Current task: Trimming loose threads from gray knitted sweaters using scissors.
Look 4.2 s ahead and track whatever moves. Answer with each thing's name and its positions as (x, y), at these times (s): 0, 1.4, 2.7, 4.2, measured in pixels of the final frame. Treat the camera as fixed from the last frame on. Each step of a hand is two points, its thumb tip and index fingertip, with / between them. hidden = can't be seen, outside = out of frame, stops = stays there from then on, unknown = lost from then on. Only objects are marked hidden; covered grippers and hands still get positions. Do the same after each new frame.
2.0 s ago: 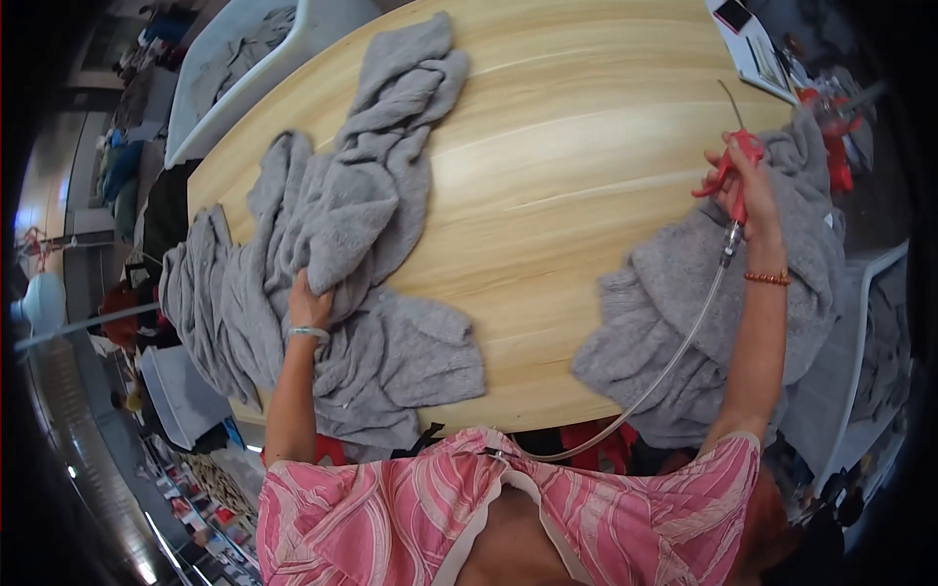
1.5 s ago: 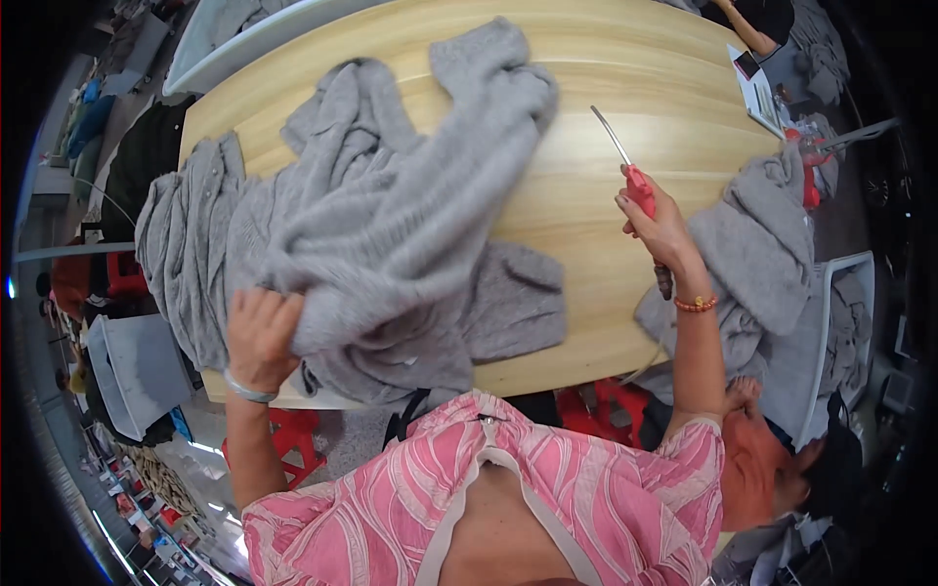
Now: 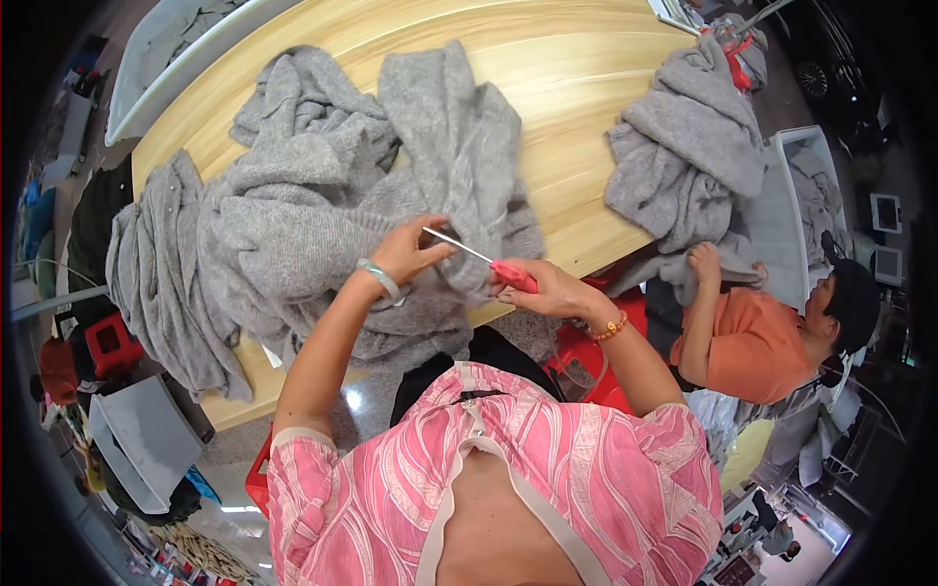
red air blow gun with metal nozzle: (510, 274) (470, 332) (434, 278) (491, 272)
gray knitted sweater: (418, 198) (355, 224) (335, 201) (379, 178)
left hand: (449, 254)/(441, 222) (171, 239)/(171, 226) (270, 187)/(270, 187) (357, 201)/(344, 187)
right hand: (509, 294)/(492, 270) (488, 340)/(460, 320) (435, 295)/(423, 261) (498, 284)/(484, 253)

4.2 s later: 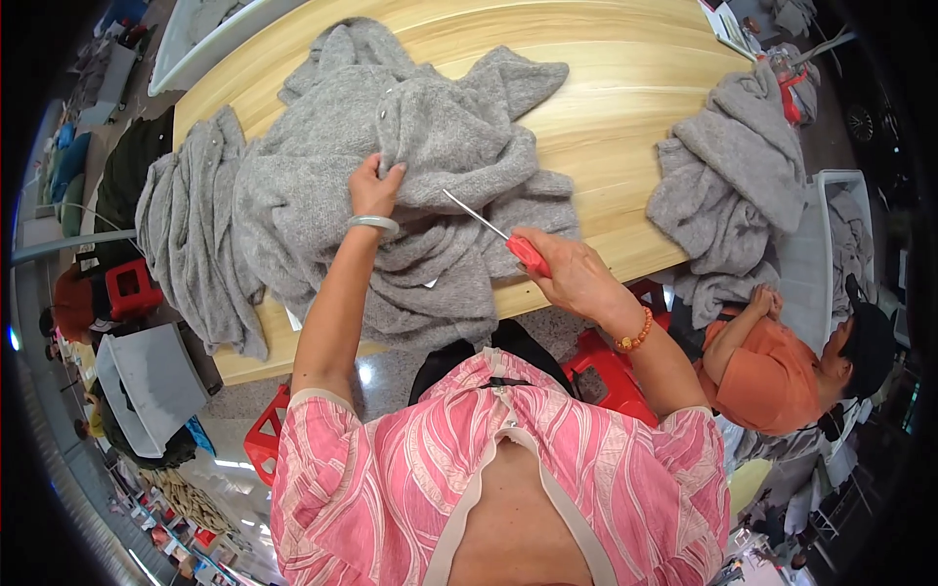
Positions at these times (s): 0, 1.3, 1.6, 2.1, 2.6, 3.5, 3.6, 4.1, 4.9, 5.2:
red air blow gun with metal nozzle: (525, 253) (548, 227) (564, 188) (492, 186) (671, 144) (481, 171) (482, 173) (634, 231) (542, 284) (496, 271)
gray knitted sweater: (425, 146) (445, 148) (452, 158) (450, 168) (484, 207) (498, 199) (498, 200) (551, 181) (501, 191) (461, 199)
left hand: (400, 165)/(389, 150) (473, 128)/(469, 123) (531, 249)/(545, 232) (381, 158)/(384, 135) (387, 266)/(381, 257) (397, 202)/(394, 171) (398, 207)/(395, 175) (527, 208)/(540, 152) (250, 74)/(258, 62) (353, 216)/(350, 187)
right hand: (529, 266)/(521, 234) (549, 237)/(549, 214) (550, 203)/(557, 172) (488, 212)/(494, 179) (667, 151)/(678, 122) (485, 194)/(489, 173) (486, 197)/(490, 176) (619, 220)/(629, 193) (557, 285)/(543, 254) (497, 282)/(488, 254)

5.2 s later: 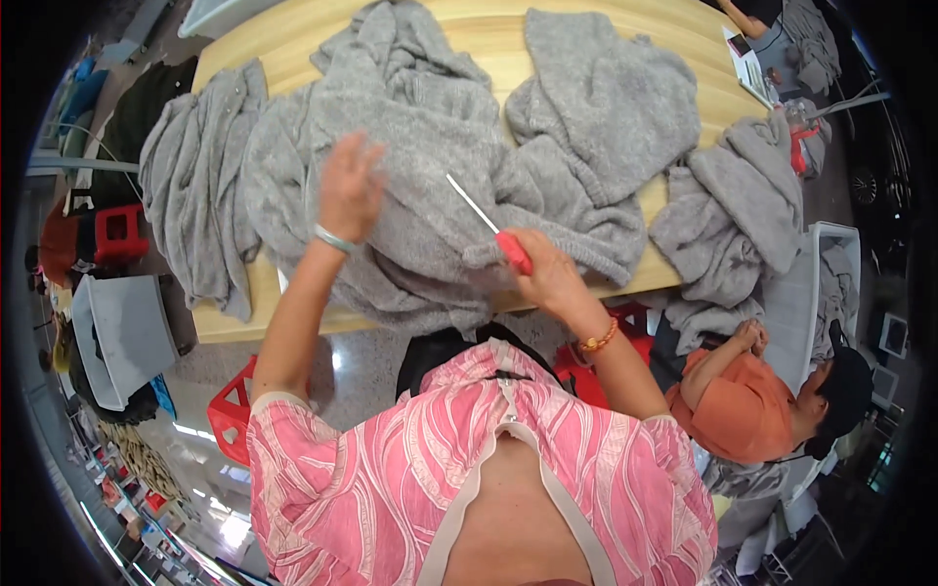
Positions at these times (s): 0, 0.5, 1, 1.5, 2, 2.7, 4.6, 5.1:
red air blow gun with metal nozzle: (513, 251) (509, 273) (535, 300) (492, 253) (626, 258) (673, 178) (501, 120) (530, 191)
gray knitted sweater: (491, 176) (487, 187) (484, 187) (500, 181) (534, 187) (558, 183) (154, 225) (184, 214)
left hand: (378, 175)/(382, 144) (447, 252)/(457, 226) (450, 249)/(460, 229) (402, 162)/(401, 160) (502, 230)/(510, 209) (631, 301)/(624, 202) (97, 125)/(90, 117) (433, 240)/(442, 208)
right hand: (513, 262)/(508, 233) (508, 287)/(509, 264) (535, 313)/(537, 291) (501, 267)/(497, 241) (619, 273)/(638, 249) (656, 214)/(651, 144) (487, 129)/(494, 109) (522, 202)/(529, 183)

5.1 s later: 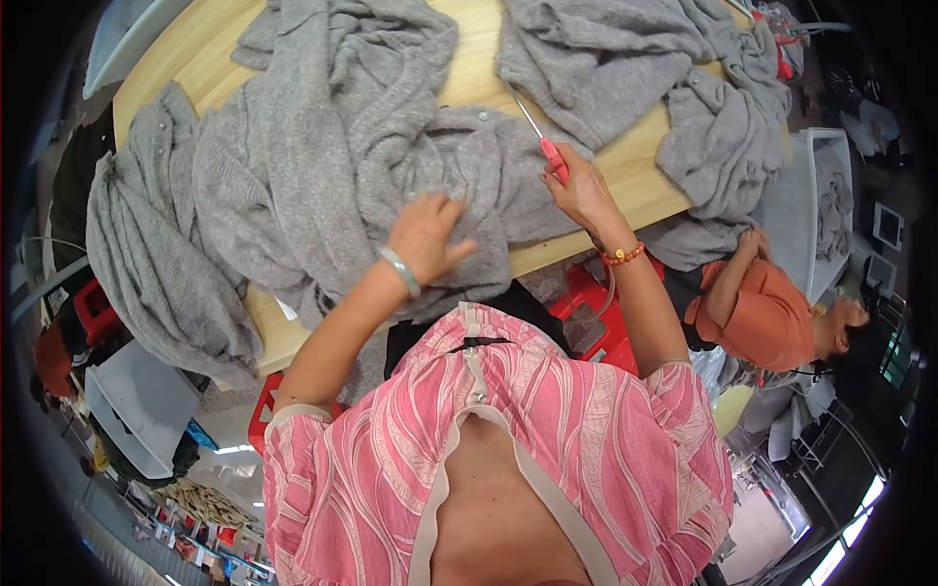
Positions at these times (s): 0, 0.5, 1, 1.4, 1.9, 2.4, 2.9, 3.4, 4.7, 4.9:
red air blow gun with metal nozzle: (554, 160) (570, 209) (568, 218) (555, 212) (523, 184) (505, 223) (456, 194) (491, 247) (525, 201) (484, 216)
gray knitted sweater: (388, 168) (388, 168) (388, 168) (381, 175) (382, 170) (386, 157) (378, 159) (378, 160) (369, 151) (364, 162)
left hand: (462, 242)/(462, 203) (394, 240)/(364, 211) (236, 311)/(228, 310) (347, 250)/(333, 231) (268, 111)/(277, 108) (358, 109)/(352, 105) (331, 127)/(323, 121) (349, 173)/(353, 164) (366, 118)/(366, 118) (357, 167)/(354, 165)
right hand: (548, 174)/(551, 150) (569, 226)/(566, 197) (569, 232)/(562, 206) (552, 228)/(547, 196) (508, 201)/(510, 169) (500, 237)/(497, 206) (461, 212)/(463, 187) (498, 264)/(489, 235) (531, 215)/(516, 186) (493, 229)/(489, 210)

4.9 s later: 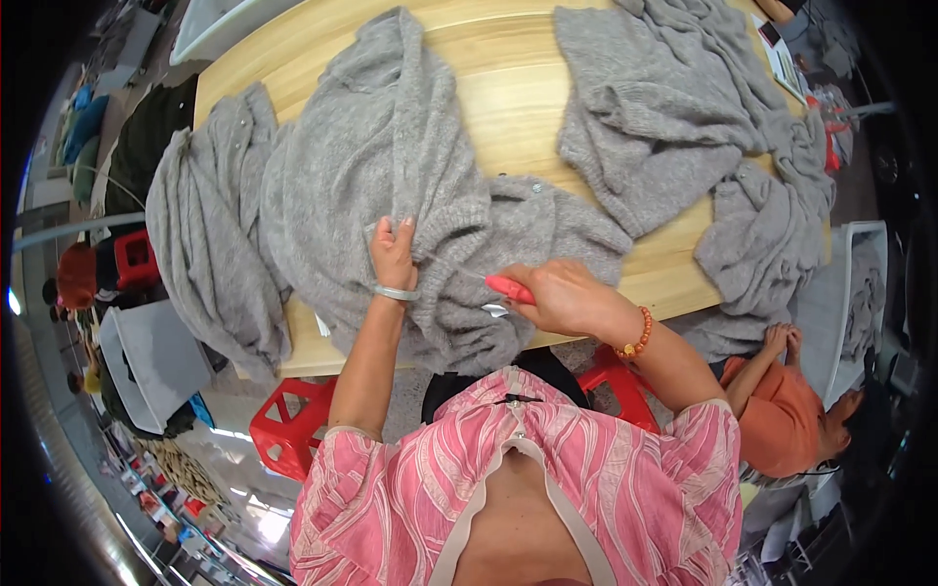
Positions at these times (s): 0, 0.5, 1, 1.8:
red air blow gun with metal nozzle: (509, 289) (510, 241) (504, 184) (565, 237)
gray knitted sweater: (418, 212) (409, 212) (406, 196) (452, 210)
left hand: (410, 220)/(408, 218) (398, 195)/(384, 189) (421, 135)/(423, 135) (471, 174)/(490, 116)
right hand: (513, 301)/(514, 284) (507, 255)/(509, 231) (501, 199)/(509, 182) (558, 251)/(560, 229)

